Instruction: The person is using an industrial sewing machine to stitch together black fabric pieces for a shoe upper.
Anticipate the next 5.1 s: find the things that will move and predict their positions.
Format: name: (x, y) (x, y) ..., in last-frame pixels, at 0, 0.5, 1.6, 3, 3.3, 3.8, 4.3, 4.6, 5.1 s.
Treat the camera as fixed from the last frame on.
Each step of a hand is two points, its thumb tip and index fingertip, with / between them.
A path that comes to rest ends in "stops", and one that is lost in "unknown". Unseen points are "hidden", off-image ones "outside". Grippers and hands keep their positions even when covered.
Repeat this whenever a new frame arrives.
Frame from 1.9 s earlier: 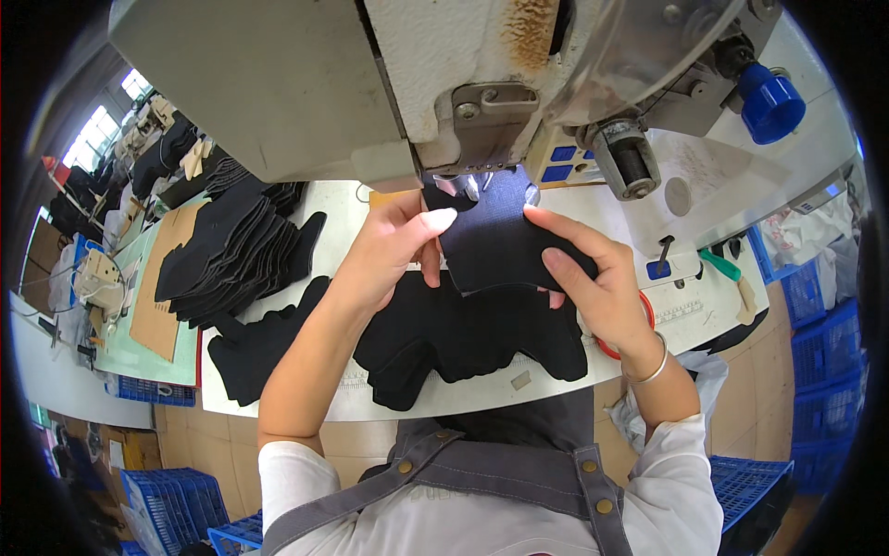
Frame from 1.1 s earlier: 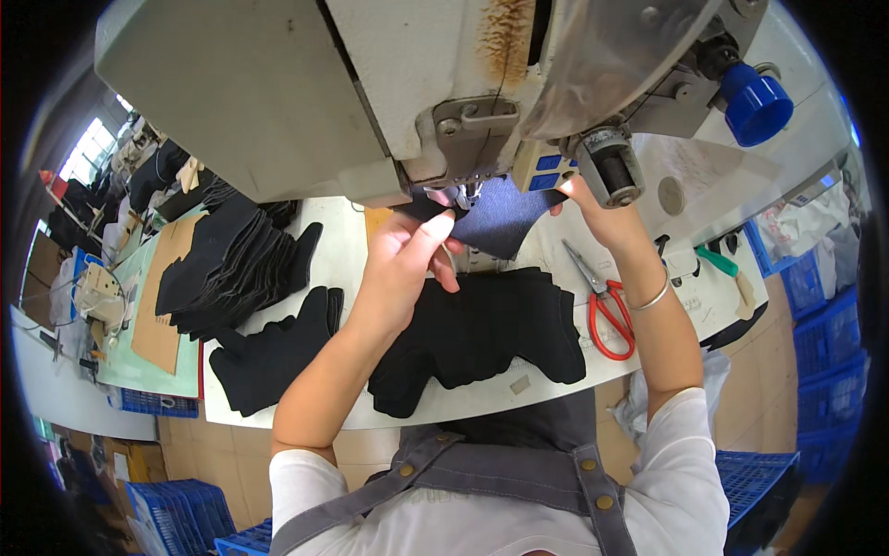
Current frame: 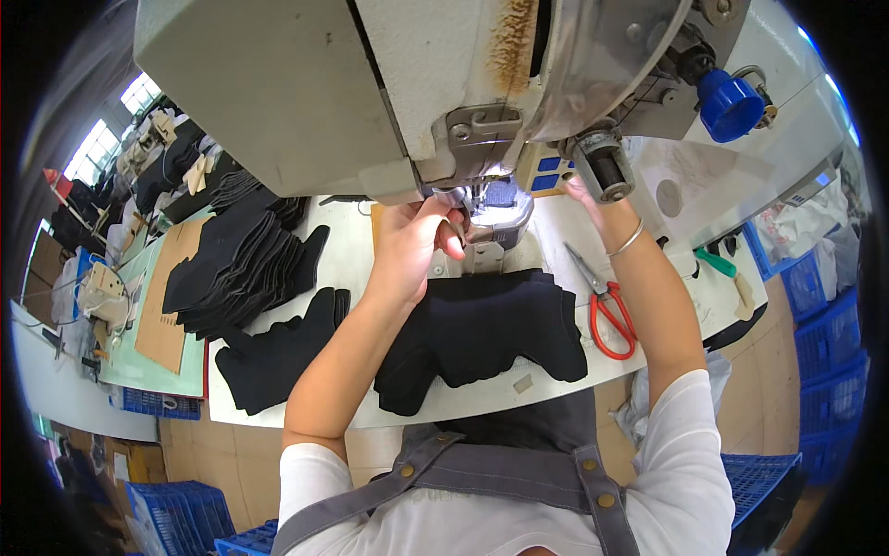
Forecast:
black fabric shoe upper piece: (496, 193) (498, 193) (275, 349) stops
black fabric shoe upper piece: (482, 322) (482, 322) (457, 285) (452, 280) (450, 284) (468, 292) (488, 274) (489, 259) (491, 235)
left hand: (447, 191)/(457, 208) (450, 190)/(462, 212) (392, 279)/(385, 262) (455, 250)/(461, 239) (458, 244)/(468, 229) (463, 221)/(469, 213) (460, 281)/(467, 276) (459, 257)/(466, 260) (448, 219)/(458, 219)
right hand: (523, 132)/(531, 122) (571, 190)/(579, 163) (535, 243)/(521, 215) (526, 219)/(529, 209) (549, 243)/(549, 211) (528, 348)/(530, 281) (534, 357)/(525, 301) (539, 328)/(527, 275) (542, 266)/(524, 226)

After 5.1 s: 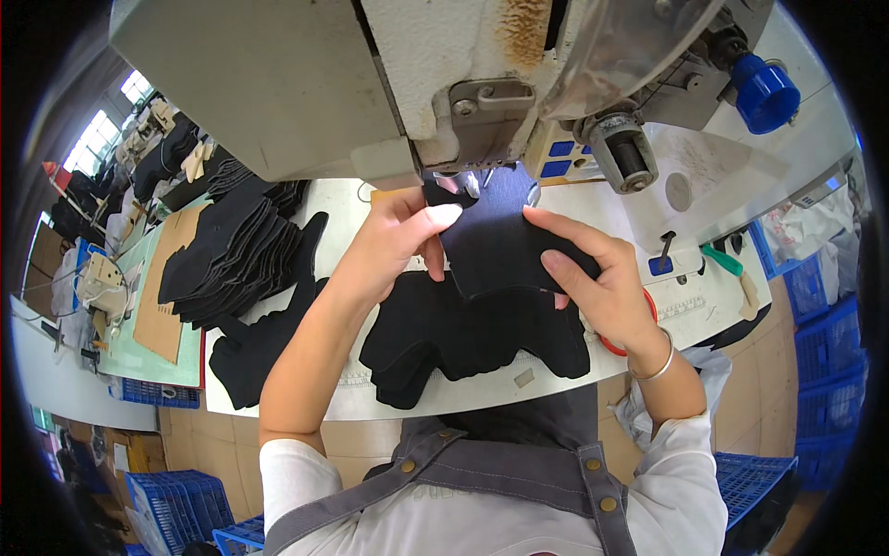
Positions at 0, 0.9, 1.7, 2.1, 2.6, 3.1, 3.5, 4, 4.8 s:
black fabric shoe upper piece: (496, 225) (513, 199) (498, 183) (508, 186) (274, 210) (256, 349) stops
black fabric shoe upper piece: (469, 331) (469, 331) (469, 331) (469, 331) (469, 331) (469, 331) (488, 319) (460, 280) (463, 269)
left hand: (451, 208)/(461, 208) (460, 207)/(463, 214) (447, 178)/(457, 203) (453, 169)/(466, 194) (372, 189)/(391, 214) (318, 341)/(343, 357) (505, 330)/(517, 278) (474, 219)/(470, 229) (472, 203)/(470, 213)
right hand: (549, 259)/(531, 217) (558, 160)/(547, 149) (532, 124)/(541, 117) (569, 180)/(569, 175) (553, 345)/(562, 281) (571, 306)/(575, 273) (549, 344)/(561, 289) (530, 232)/(525, 204) (533, 209)/(526, 190)

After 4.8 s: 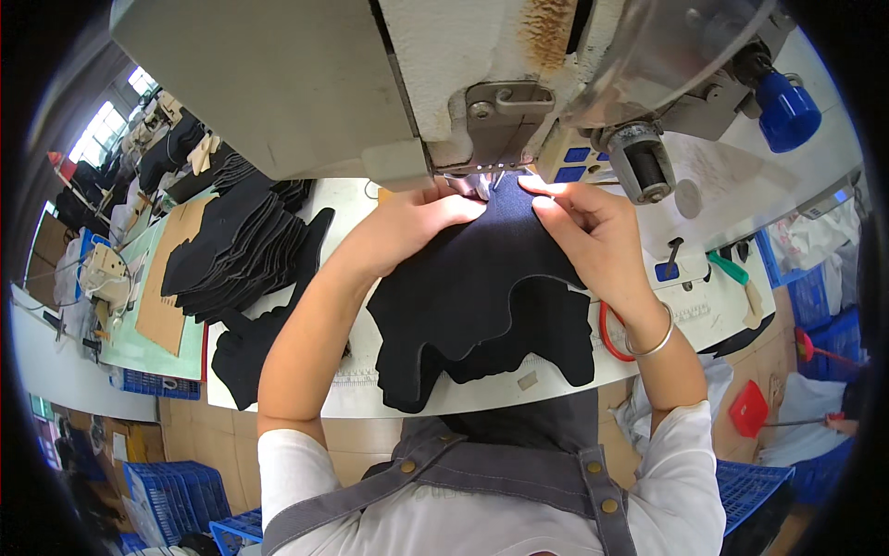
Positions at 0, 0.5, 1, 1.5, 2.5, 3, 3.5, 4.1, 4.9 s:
black fabric shoe upper piece: (469, 271) (460, 275) (463, 279) (487, 284) (502, 244) (510, 227) (513, 209) (512, 190) (512, 186)
left hand: (481, 205)/(478, 214) (461, 243)/(472, 229) (470, 226)/(478, 211) (469, 207)/(481, 206) (466, 224)/(470, 229) (456, 207)/(454, 220) (464, 207)/(470, 208) (457, 188)/(468, 213) (463, 172)/(472, 202)
right hand: (541, 212)/(535, 193) (544, 211)/(538, 195) (567, 255)/(573, 212) (514, 369)/(514, 292) (557, 277)/(541, 232) (560, 224)/(545, 199) (568, 182)/(565, 175) (550, 127)/(545, 126) (589, 228)/(590, 216)

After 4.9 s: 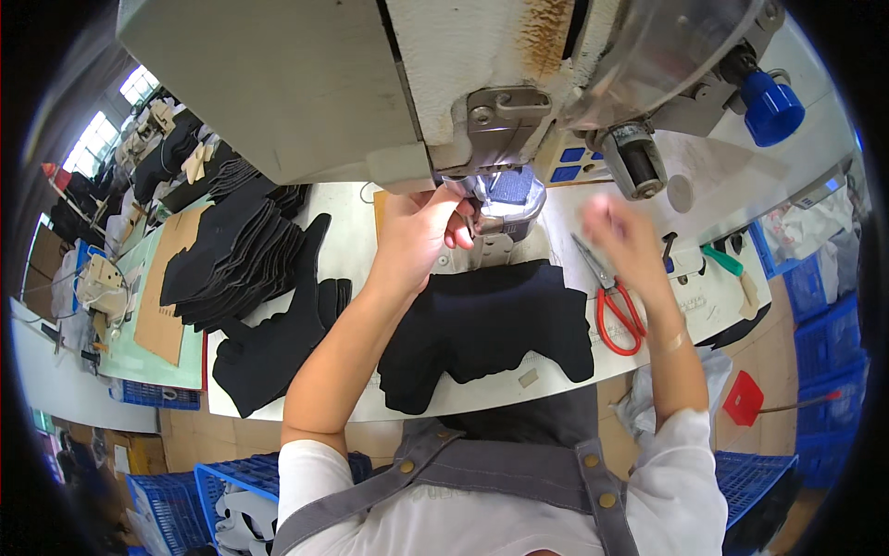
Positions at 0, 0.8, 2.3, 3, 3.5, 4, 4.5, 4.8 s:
black fabric shoe upper piece: (506, 186) (262, 361) (277, 344) stops
black fabric shoe upper piece: (486, 320) (453, 324) (451, 273) (454, 277) (464, 277) (496, 271) (499, 254) (498, 240)
left hand: (458, 174)/(467, 203) (304, 373)/(313, 375) (478, 204)/(474, 222) (454, 235)/(459, 212) (467, 225)/(472, 206) (469, 223)/(477, 224) (464, 243)/(468, 250) (459, 218)/(468, 214)
right hand: (583, 225)/(583, 213) (590, 282)/(604, 274) (515, 197)/(542, 219) (523, 203)/(542, 211) (562, 254)/(559, 222) (529, 351)/(524, 286) (544, 306)/(535, 255) (542, 276)/(530, 232)

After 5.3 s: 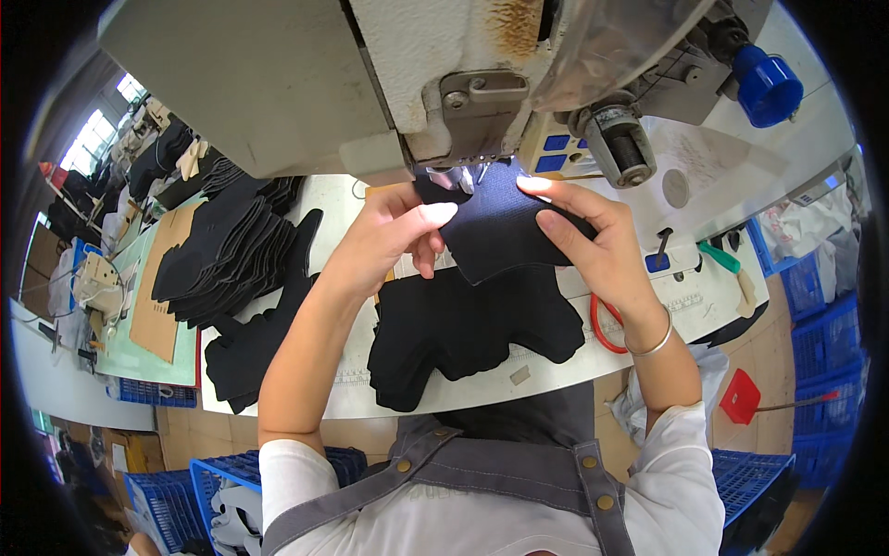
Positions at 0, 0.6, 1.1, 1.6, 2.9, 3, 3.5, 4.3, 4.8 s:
black fabric shoe upper piece: (497, 220) (503, 199) (497, 181) (496, 181) (264, 339) stops
black fabric shoe upper piece: (472, 318) (472, 318) (472, 318) (472, 318) (458, 279) (456, 272) (443, 267) (440, 273) (449, 274)
left hand: (445, 209)/(445, 222) (450, 199)/(456, 209) (444, 178)/(455, 196) (443, 172)/(454, 191) (416, 274)/(401, 235) (456, 239)/(439, 210) (471, 204)/(469, 207) (448, 238)/(451, 228) (457, 231)/(467, 214)
right hand: (541, 219)/(528, 190) (547, 163)/(548, 155) (521, 124)/(520, 114) (535, 117)/(532, 110) (536, 242)/(539, 211) (527, 222)/(527, 205) (515, 202)/(507, 192) (517, 201)/(512, 192) (551, 237)/(548, 207)

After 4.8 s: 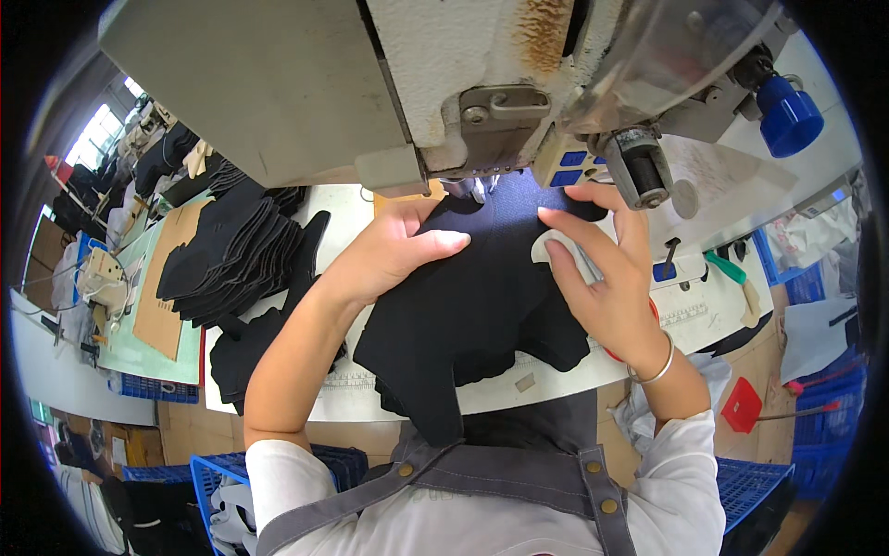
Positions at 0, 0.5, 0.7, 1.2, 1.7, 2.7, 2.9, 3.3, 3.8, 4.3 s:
black fabric shoe upper piece: (458, 284) (482, 285) (497, 275) (497, 255) (502, 230) (506, 198) (504, 190) (501, 185) (500, 188) (329, 205)
left hand: (467, 239)/(477, 222) (470, 214)/(480, 206) (471, 250)/(479, 246) (465, 246)/(475, 249) (456, 204)/(467, 207) (462, 202)/(467, 212) (455, 191)/(463, 207) (454, 176)/(462, 201) (453, 177)/(462, 200) (449, 221)/(467, 239)
right hand: (560, 247)/(559, 217) (510, 376)/(515, 300) (532, 372)/(526, 306) (553, 322)/(541, 268) (560, 246)/(544, 211) (559, 142)/(554, 144) (559, 133)/(556, 134) (565, 129)/(553, 126) (546, 311)/(550, 270) (566, 315)/(576, 274)

